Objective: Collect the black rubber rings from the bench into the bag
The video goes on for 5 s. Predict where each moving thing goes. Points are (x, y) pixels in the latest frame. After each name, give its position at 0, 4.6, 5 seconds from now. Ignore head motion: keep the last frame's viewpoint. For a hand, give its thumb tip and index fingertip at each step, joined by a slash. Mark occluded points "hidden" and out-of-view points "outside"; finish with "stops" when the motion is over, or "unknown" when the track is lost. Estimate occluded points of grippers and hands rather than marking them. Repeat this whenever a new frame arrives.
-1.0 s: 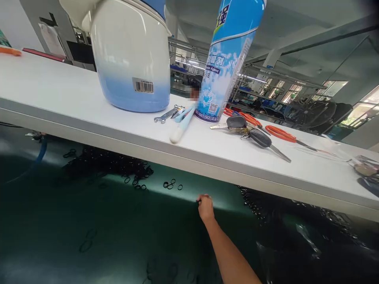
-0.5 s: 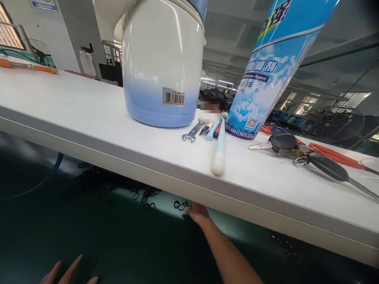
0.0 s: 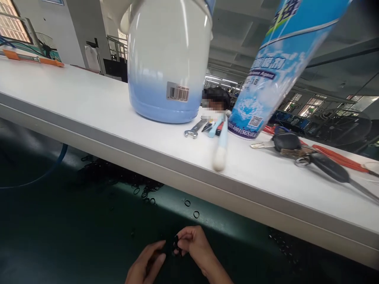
bunch of black rubber rings: (172, 246) outside outside
right hand: (175, 241)/(174, 242) outside/(225, 281) outside

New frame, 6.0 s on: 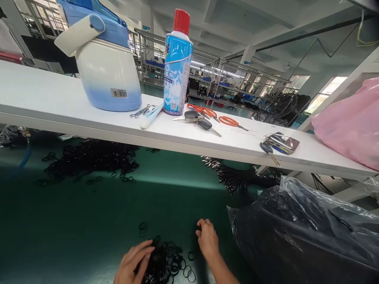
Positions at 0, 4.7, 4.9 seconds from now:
right hand: (202, 235)/(195, 232) outside (192, 281)/(191, 269)

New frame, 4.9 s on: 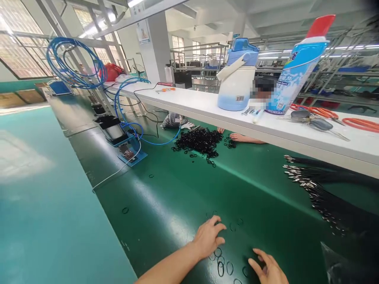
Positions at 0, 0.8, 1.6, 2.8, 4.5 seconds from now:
bunch of black rubber rings: (224, 266) (242, 249) outside outside hidden
left hand: (225, 241)/(226, 228) (222, 265)/(231, 270) (215, 260)/(221, 259) outside/(228, 282) unknown
right hand: (254, 258)/(253, 251) outside/(233, 281) (254, 279)/(241, 260) outside unknown

